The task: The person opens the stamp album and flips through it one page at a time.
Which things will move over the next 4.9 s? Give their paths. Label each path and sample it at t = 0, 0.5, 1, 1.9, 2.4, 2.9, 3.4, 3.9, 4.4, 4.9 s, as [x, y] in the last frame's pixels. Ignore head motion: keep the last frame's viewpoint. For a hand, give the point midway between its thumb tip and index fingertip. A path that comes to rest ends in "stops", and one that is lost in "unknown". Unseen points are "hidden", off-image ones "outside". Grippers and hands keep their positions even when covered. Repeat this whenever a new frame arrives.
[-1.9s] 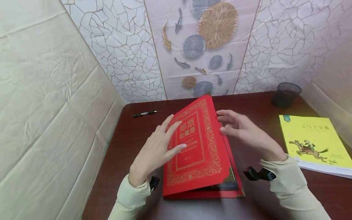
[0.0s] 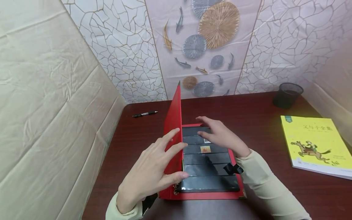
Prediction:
red stamp album binder: [194, 156] [191, 158] [188, 157] [181, 155] [172, 155] [169, 158] [170, 160] stops
left hand: [192, 157] [179, 156] [163, 155] [133, 155] [111, 160] [100, 167] [103, 174] [110, 179] [120, 184] [136, 184]
right hand: [200, 127] [207, 130] [213, 137] [214, 137] [216, 135] stops

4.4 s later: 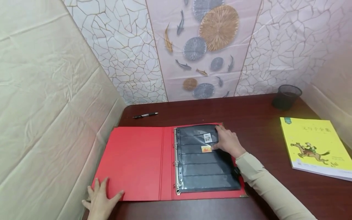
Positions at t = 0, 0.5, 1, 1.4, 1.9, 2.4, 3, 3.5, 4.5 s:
black album page with white and orange stamps: [207, 158] [207, 157] [207, 158] [207, 156] [204, 153] [196, 148] [187, 149] [182, 149] [171, 144]
left hand: [121, 184] [137, 185] [145, 185] [146, 184] [144, 182] [140, 178] [143, 165] [156, 148] [169, 132]
right hand: [216, 136] [218, 135] [224, 136] [227, 141] [222, 138] [209, 131] [188, 129] [182, 127] [167, 123]

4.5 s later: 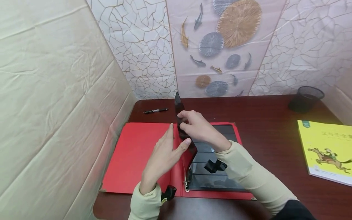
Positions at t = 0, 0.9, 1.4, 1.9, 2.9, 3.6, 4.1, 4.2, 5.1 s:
black album page with white and orange stamps: [185, 142] [177, 141] [176, 141] [173, 141] [168, 143] [160, 150] [159, 153] stops
left hand: [184, 130] [173, 138] [169, 141] [160, 138] [151, 142] [138, 153] [135, 159] [135, 159] [139, 166]
right hand: [182, 120] [177, 130] [213, 126] [225, 134] stops

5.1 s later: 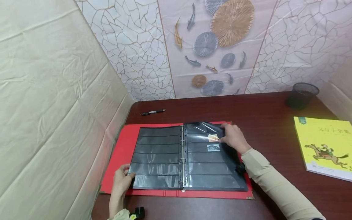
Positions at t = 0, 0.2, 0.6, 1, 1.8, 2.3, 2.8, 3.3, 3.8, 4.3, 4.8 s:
black album page with orange and teal stamps: [213, 156] [213, 156] [213, 156] [213, 155] [213, 152] [209, 147] [202, 144] [194, 143] [185, 145] [175, 144] [170, 145]
left hand: [136, 168] [137, 171] [136, 172] [137, 171] [134, 170] [135, 165] [152, 146] [166, 132] [175, 132] [179, 139] [171, 144]
right hand: [223, 133] [222, 133] [227, 129] [232, 132] [235, 139] [226, 128] [212, 121] [198, 119] [182, 119] [175, 121] [193, 121]

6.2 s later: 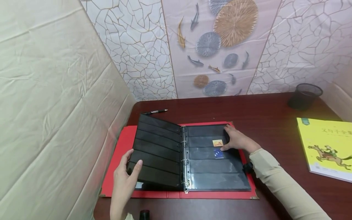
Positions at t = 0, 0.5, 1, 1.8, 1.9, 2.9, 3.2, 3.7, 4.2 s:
left hand: [142, 153] [136, 158] [137, 161] [140, 167] [141, 167] [148, 174] stops
right hand: [225, 137] [225, 137] [224, 137] [224, 139] [224, 139] [225, 140] [225, 139] [229, 131] [235, 140]

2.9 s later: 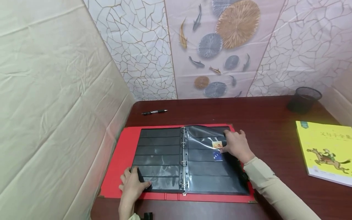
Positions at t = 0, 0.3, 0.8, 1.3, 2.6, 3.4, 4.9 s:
black album page with orange and dark blue stamps: [216, 159] [216, 159] [216, 158] [216, 157] [211, 151] [203, 146] [178, 146]
left hand: [147, 174] [148, 174] [147, 174] [147, 174] [150, 160] [169, 139] [180, 144]
right hand: [225, 141] [225, 141] [229, 133] [236, 141] [229, 133] [211, 125] [181, 123]

